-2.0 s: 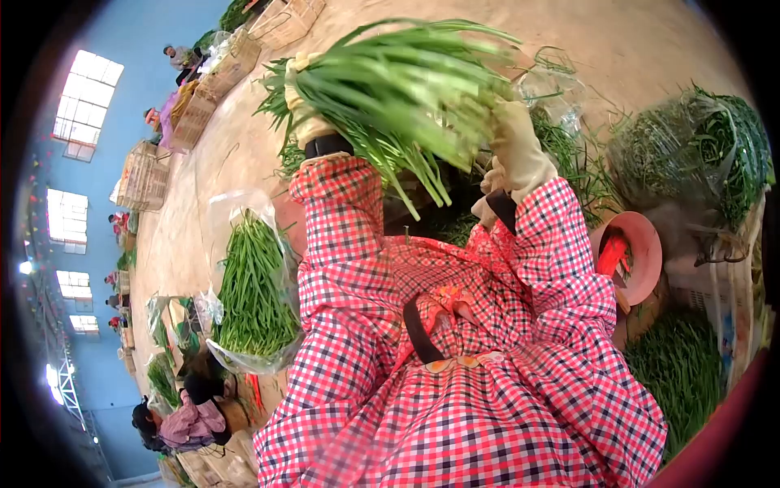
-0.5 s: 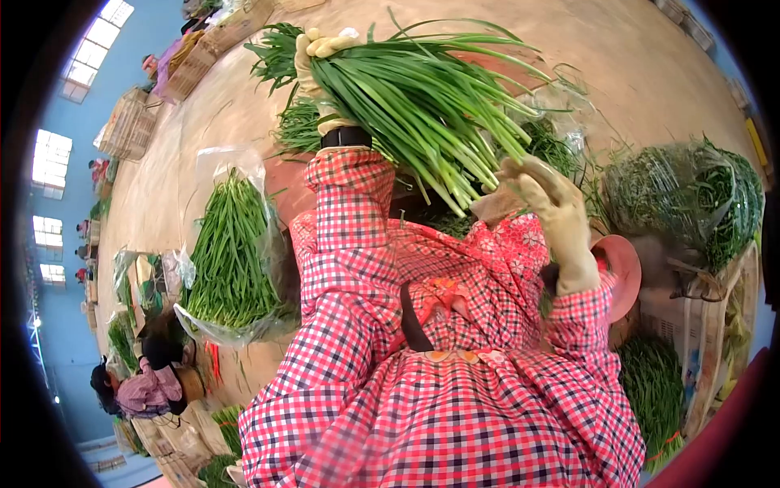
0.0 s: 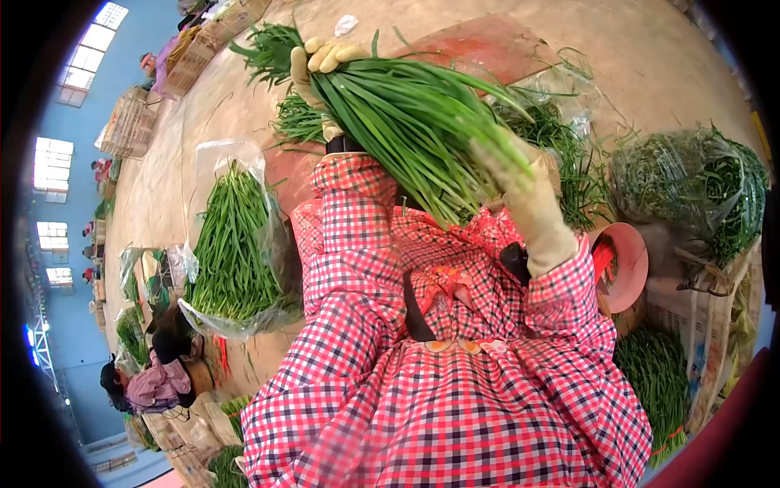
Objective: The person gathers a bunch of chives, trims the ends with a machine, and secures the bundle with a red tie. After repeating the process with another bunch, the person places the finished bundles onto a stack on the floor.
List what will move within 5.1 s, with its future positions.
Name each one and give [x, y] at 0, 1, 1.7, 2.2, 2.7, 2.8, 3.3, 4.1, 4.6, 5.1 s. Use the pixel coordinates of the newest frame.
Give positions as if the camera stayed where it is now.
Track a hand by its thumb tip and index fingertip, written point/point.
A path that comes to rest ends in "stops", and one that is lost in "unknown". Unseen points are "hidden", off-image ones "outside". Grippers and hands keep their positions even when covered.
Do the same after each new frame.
large bunch of green chives: [396, 116] [394, 128] [384, 133] [360, 136] [363, 140] [358, 140] [361, 148] [353, 156] [363, 148] [405, 111]
left hand: [293, 52]/[304, 48] [275, 78]/[284, 91] [269, 87]/[276, 102] [264, 93]/[267, 109] [265, 95]/[266, 115] [260, 103]/[263, 113] [259, 114]/[270, 124] [248, 128]/[263, 137] [265, 99]/[269, 120] [331, 45]/[340, 44]
right hand: [474, 172]/[472, 131] [486, 168]/[485, 145] [504, 133]/[500, 118] [553, 145]/[557, 143] [409, 264]/[389, 231] [414, 264]/[395, 232] [474, 250]/[454, 227] [431, 203]/[423, 177] [455, 196]/[436, 196] [510, 171]/[506, 158]

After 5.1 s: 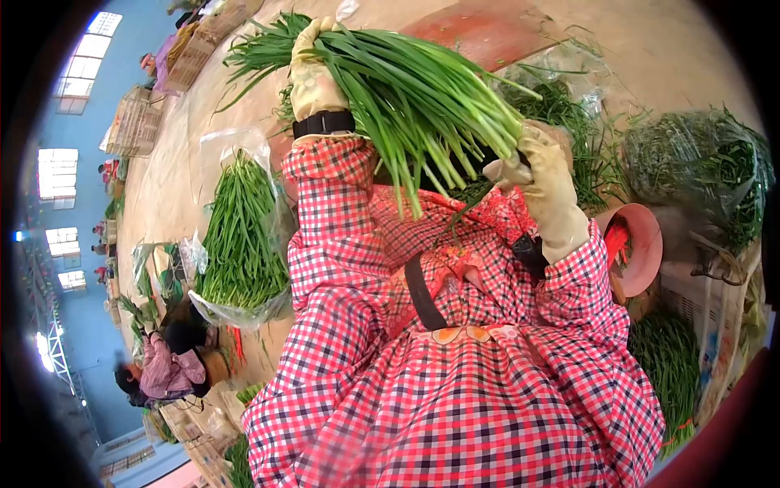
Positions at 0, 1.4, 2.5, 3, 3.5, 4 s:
large bunch of green chives: [396, 88] [412, 50] [425, 66] [429, 68] [418, 48] [405, 26]
left hand: [317, 29]/[327, 27] [322, 2]/[334, 3] [345, 13]/[355, 6] [365, 17]/[367, 6] [352, 31]/[346, 16] outside
right hand: [511, 146]/[507, 132] [487, 124]/[487, 101] [528, 106]/[502, 85] [530, 95]/[527, 91] [573, 125]/[572, 110] [540, 125]/[537, 114]

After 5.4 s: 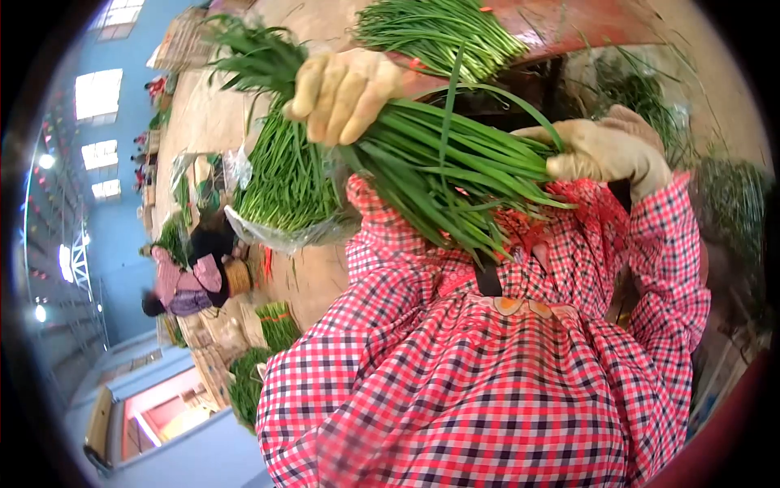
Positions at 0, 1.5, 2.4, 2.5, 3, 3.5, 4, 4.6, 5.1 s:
large bunch of green chives: [420, 149] [431, 102] [655, 19] [679, 39] outside outside outside outside outside
left hand: [285, 106]/[292, 116] [329, 35]/[339, 17] outside outside [612, 4]/[651, 13] outside outside outside outside
right hand: [556, 171]/[500, 126] [449, 185]/[453, 156] [731, 125]/[728, 107] [734, 116]/[736, 102] [679, 52]/[662, 7] [599, 46]/outside [640, 65]/[638, 35] [565, 14]/outside [651, 127]/[646, 102]

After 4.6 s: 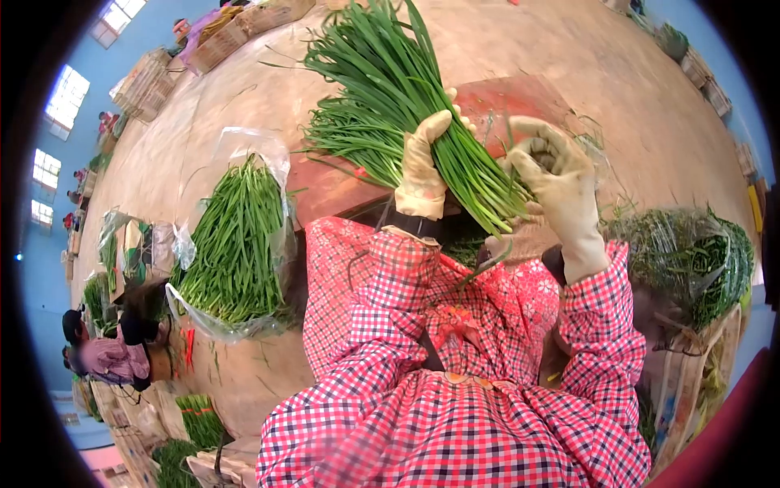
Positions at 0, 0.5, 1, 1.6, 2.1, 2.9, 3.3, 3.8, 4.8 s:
large bunch of green chives: [420, 116] [405, 113] [389, 124] [389, 128] [403, 125] [409, 134] [392, 129] [323, 138] [389, 114]
left hand: [445, 114]/[451, 95] [429, 101]/[434, 94] [385, 99]/[395, 84] [374, 101]/[392, 91] [393, 95]/[402, 94] [381, 108]/[397, 103] [356, 106]/[375, 102] [352, 141]/[358, 138] [367, 102]/[374, 102]
right hand: [515, 153]/[515, 126] [573, 227]/[569, 208] [567, 153]/[541, 123] [489, 182]/[484, 147] [515, 183]/[510, 158] [483, 158]/[492, 135] [531, 155]/[531, 144] [388, 215]/[411, 157] [402, 139]/[409, 139]

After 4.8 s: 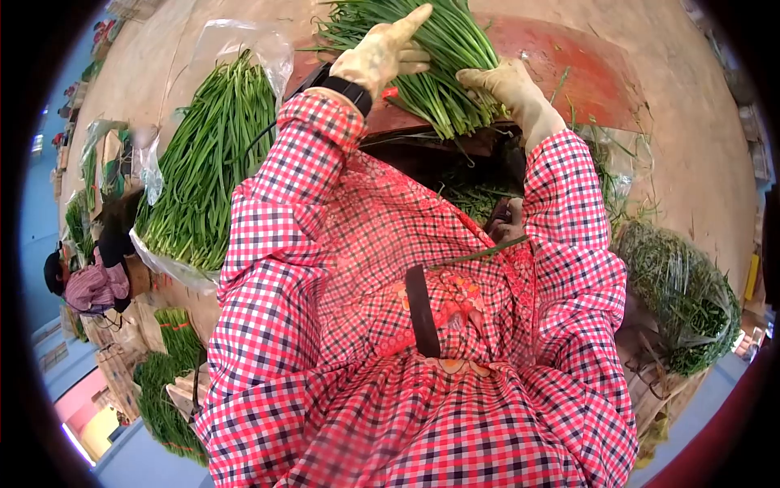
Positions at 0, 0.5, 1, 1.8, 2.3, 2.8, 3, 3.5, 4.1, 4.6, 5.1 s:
large bunch of green chives: [448, 37] [445, 34] [451, 36] [442, 43] [451, 46] [430, 29] [428, 24] [435, 42] [441, 46] [445, 53] [435, 42]
red tie strip: [390, 93] [390, 93] [390, 93] [390, 93] [390, 93] [390, 93] [390, 93] [390, 93] [390, 93] [391, 87] [459, 90]
left hand: [425, 13]/[429, 15] [437, 82]/[443, 69] [431, 71]/[439, 67] [425, 90]/[433, 80] [393, 84]/[418, 46] [455, 67]/[492, 56] [453, 67]/[490, 63] [435, 81]/[489, 62] [405, 83]/[486, 63] [453, 59]/[495, 56] [461, 63]/[493, 35]
right hand: [458, 74]/[465, 74] [462, 67]/[468, 68] [469, 68]/[476, 70] [457, 94]/[479, 89] [459, 90]/[483, 90] [456, 98]/[491, 96] [457, 101]/[488, 95] [465, 112]/[480, 103] [424, 113]/[424, 98] [380, 100]/[393, 107] [447, 113]/[445, 106]

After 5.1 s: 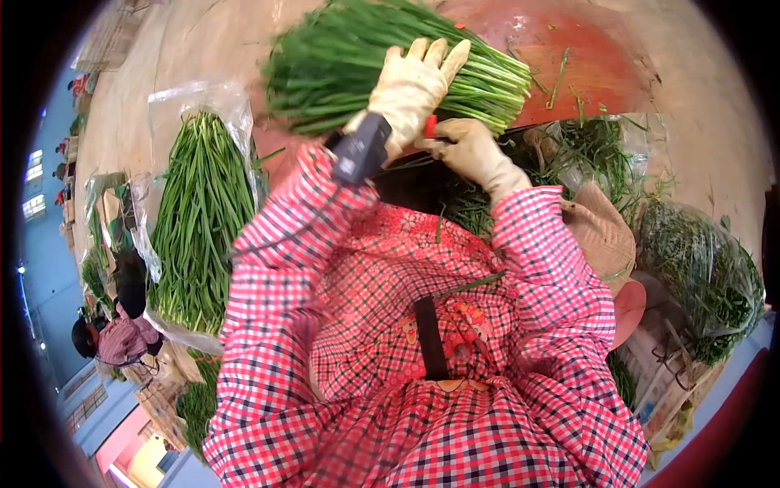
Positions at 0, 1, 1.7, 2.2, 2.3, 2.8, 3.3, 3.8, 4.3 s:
large bunch of green chives: [396, 67] [369, 81] [355, 89] [375, 84] [381, 82] [393, 76] [397, 75] [396, 71] [366, 87]
red tie strip: [430, 126] [435, 145] [435, 145] [435, 145] [435, 145] [460, 145] [461, 141] [461, 141] [453, 150]
left hand: [431, 84]/[461, 43] [441, 83]/[445, 45] [425, 75]/[431, 36] [429, 113]/[431, 41] [429, 111]/[431, 42] [432, 109]/[433, 40] [439, 116]/[435, 45] [440, 118]/[434, 46] [440, 111]/[425, 36]
right hand: [426, 143]/[424, 135] [452, 36]/[456, 40] [440, 44]/[438, 40] [490, 39]/[490, 33] [535, 81]/[533, 72] [449, 149]/[446, 145] [572, 96]/[536, 88] [519, 13]/[497, 9] [437, 51]/[427, 50]

